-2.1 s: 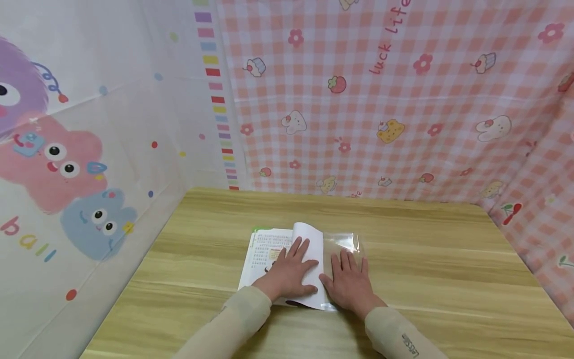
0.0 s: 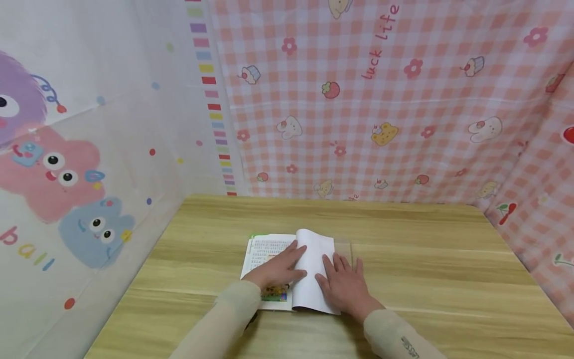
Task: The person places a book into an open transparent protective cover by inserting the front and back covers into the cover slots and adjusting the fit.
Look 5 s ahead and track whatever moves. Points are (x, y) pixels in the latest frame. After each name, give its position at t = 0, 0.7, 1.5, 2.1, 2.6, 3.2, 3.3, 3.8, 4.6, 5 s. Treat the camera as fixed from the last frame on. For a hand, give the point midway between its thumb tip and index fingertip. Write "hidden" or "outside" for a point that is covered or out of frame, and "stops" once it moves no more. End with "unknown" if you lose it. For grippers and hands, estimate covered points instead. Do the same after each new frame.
purple children's storybook: (292, 271) (294, 271) (296, 272) (298, 272) (299, 272) (303, 270) (304, 270) (310, 269) (307, 273) (305, 270)
transparent plastic book cover: (345, 251) (347, 251) (347, 254) (347, 256) (349, 266) (352, 262) (350, 259) (344, 251) (312, 270) (305, 270)
left hand: (304, 255) (304, 254) (306, 257) (308, 260) (308, 258) (307, 254) (306, 252) (314, 254) (295, 233) (294, 248)

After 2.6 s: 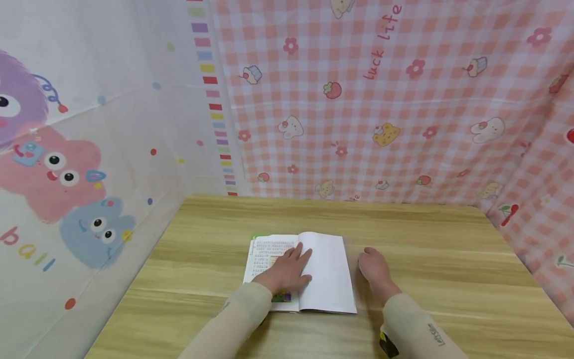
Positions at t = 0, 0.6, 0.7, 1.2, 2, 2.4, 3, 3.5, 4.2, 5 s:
purple children's storybook: (300, 272) (304, 270) (305, 271) (311, 269) (308, 274) (306, 271) (303, 275) (302, 275) (304, 273) (312, 262)
transparent plastic book cover: (350, 267) (353, 263) (352, 260) (345, 251) (313, 271) (306, 271) (303, 275) (302, 275) (304, 273) (312, 262)
left hand: (309, 259) (308, 254) (307, 253) (315, 255) (296, 233) (295, 249) (283, 253) (287, 259) (277, 266) (310, 249)
right hand: (359, 249) (343, 245) (338, 243) (331, 239) (309, 243) (312, 257) (310, 269) (308, 270) (328, 252) (327, 236)

